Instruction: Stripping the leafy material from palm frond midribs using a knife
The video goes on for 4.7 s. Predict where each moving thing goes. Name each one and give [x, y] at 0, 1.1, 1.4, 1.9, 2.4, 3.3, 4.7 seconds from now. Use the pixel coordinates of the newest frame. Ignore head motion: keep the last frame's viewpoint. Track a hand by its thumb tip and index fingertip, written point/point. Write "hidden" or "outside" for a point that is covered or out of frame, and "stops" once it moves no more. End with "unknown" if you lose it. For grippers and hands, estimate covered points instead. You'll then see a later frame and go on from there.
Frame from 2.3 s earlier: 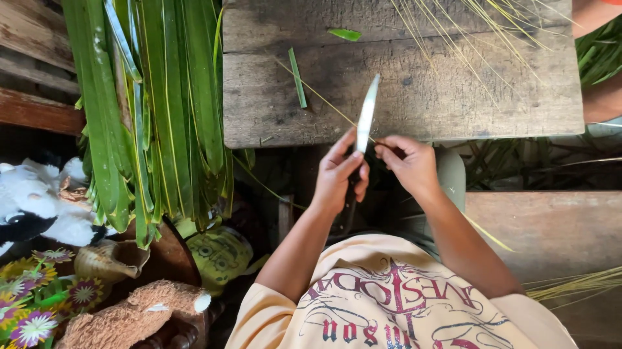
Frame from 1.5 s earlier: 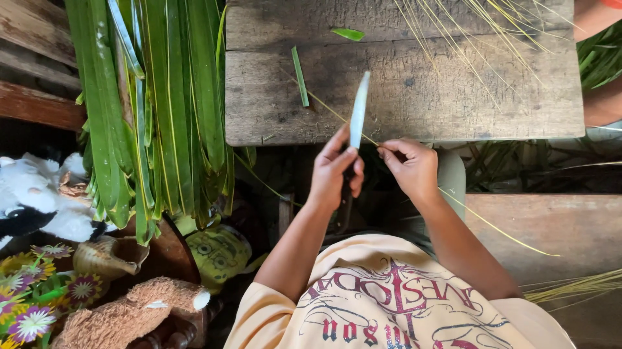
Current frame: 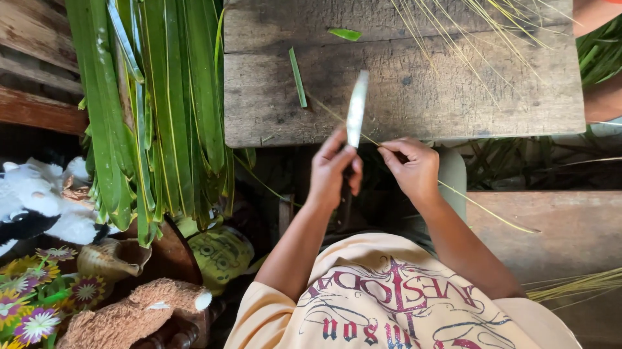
knife with black handle: [353, 144] [334, 140] [358, 150] [375, 164] [345, 147] [358, 151] [365, 155]
thin yellow palm midrib: [403, 160] [424, 170] [422, 170] [419, 166] [427, 169] [417, 168] [403, 163]
left hand: [353, 148]/[346, 124] [336, 143]/[326, 118] [357, 155]/[348, 128] [375, 166]/[369, 137] [346, 148]/[336, 124] [358, 155]/[351, 128] [365, 160]/[362, 130]

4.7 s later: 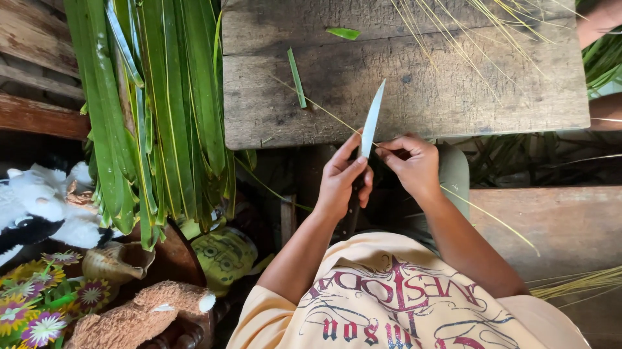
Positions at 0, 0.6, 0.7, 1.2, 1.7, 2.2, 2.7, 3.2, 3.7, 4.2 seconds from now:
knife with black handle: [364, 155] [355, 147] [366, 157] [372, 160] [370, 157] [361, 152] [373, 162] [349, 145] [359, 148] [352, 143]
thin yellow palm midrib: [403, 162] [413, 171] [403, 167] [417, 178] [413, 170] [428, 188] [408, 179] [414, 184] [413, 188] [414, 191]
left hand: [365, 160]/[361, 130] [354, 154]/[347, 128] [365, 161]/[357, 134] [373, 165]/[366, 135] [369, 162]/[362, 134] [359, 158]/[354, 131] [373, 169]/[370, 138] [348, 150]/[342, 122] [358, 155]/[352, 126] [352, 149]/[344, 119]

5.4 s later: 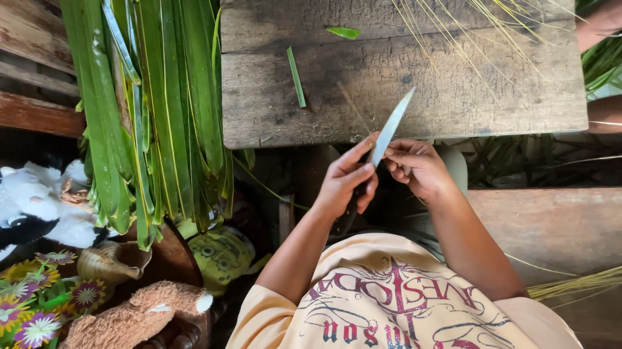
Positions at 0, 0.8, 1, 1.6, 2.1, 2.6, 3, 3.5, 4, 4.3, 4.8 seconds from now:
knife with black handle: [375, 159] [380, 164] [369, 158] [357, 151] [364, 154] [347, 146] [370, 158] [346, 147] [376, 164] [353, 147] [350, 146]
thin yellow palm midrib: [420, 200] [424, 206] [424, 207] [428, 220] [442, 208] [459, 208] [458, 201] [457, 199] [456, 212] [452, 216] [453, 216]
left hand: [372, 168]/[374, 135] [372, 174]/[381, 141] [364, 166]/[370, 134] [355, 159]/[355, 125] [359, 162]/[356, 128] [346, 151]/[342, 121] [366, 164]/[364, 136] [346, 152]/[341, 123] [374, 176]/[375, 139] [352, 157]/[349, 124] [350, 156]/[345, 125]

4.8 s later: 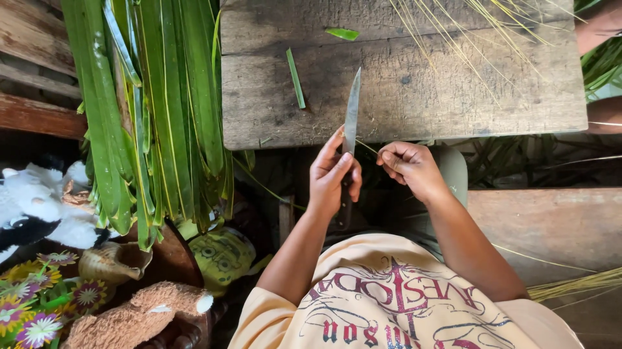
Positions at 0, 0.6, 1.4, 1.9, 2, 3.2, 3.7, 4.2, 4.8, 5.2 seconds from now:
knife with black handle: [349, 148] [346, 148] [342, 145] [342, 148] [341, 148] [342, 148] [352, 154] [360, 145] [368, 139] [367, 140]
thin yellow palm midrib: [452, 217] [451, 218] [443, 230] [445, 227] [445, 225] [457, 239] [453, 239] [459, 226] [460, 197] [456, 194]
left hand: [349, 157]/[344, 127] [351, 147]/[343, 137] [363, 133]/[350, 145] [365, 134]/[352, 148] [364, 135]/[352, 149] [364, 134]/[360, 150] [361, 155]/[355, 156] [359, 147]/[362, 147] [367, 139]/[368, 117] [366, 141]/[366, 117]
right hand: [382, 154]/[380, 161] [376, 141]/[378, 145] [371, 127]/[375, 143] [373, 131]/[382, 145] [373, 131]/[379, 146] [375, 127]/[377, 143] [388, 147]/[375, 157] [386, 151]/[377, 154] [380, 139]/[376, 133] [383, 138]/[379, 133]

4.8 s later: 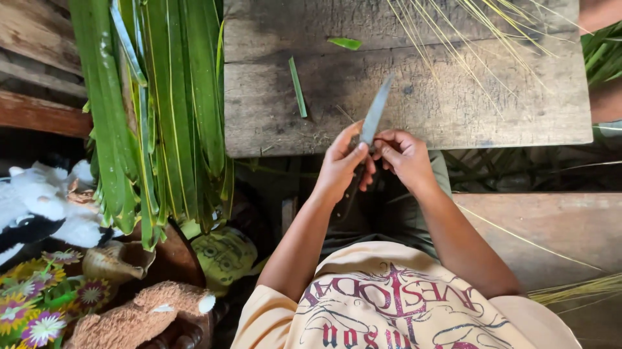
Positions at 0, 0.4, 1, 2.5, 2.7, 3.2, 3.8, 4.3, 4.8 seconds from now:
knife with black handle: [365, 145] [364, 146] [355, 141] [369, 154] [328, 136] [373, 157] [349, 143] [370, 155] [347, 147]
thin yellow palm midrib: [457, 205] [453, 201] [456, 207] [444, 190] [450, 193] [434, 186] [436, 185] [424, 180] [424, 183]
left hand: [365, 145]/[365, 123] [363, 147]/[363, 122] [353, 142]/[348, 119] [365, 155]/[363, 133] [329, 139]/[319, 116] [372, 161]/[369, 134] [348, 146]/[344, 124] [368, 158]/[367, 133] [347, 147]/[342, 125]
right hand: [377, 144]/[374, 139] [381, 144]/[377, 139] [383, 142]/[381, 139] [384, 146]/[381, 142] [389, 142]/[386, 142] [383, 146]/[381, 142] [387, 143]/[383, 142] [382, 143]/[378, 141] [382, 147]/[376, 143]

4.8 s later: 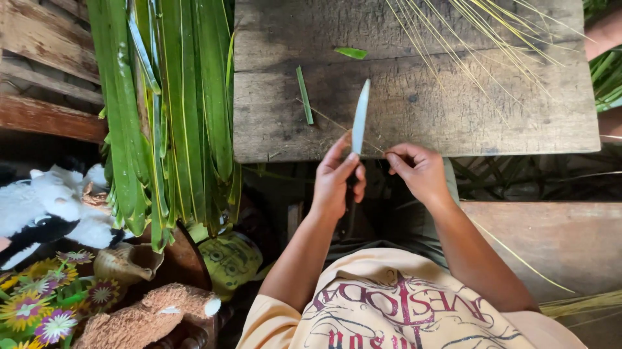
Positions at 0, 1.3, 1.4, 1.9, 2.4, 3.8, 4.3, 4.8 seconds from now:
knife with black handle: [356, 155] [361, 156] [367, 160] [355, 150] [376, 164] [362, 153] [382, 166] [362, 152]
thin yellow palm midrib: [432, 192] [435, 194] [435, 192] [420, 177] [428, 185] [417, 178] [407, 170] [395, 158]
left hand: [355, 155]/[351, 133] [360, 158]/[356, 139] [366, 160]/[362, 140] [355, 153]/[350, 132] [375, 165]/[372, 141] [361, 156]/[354, 128] [381, 171]/[379, 144] [361, 155]/[359, 133]

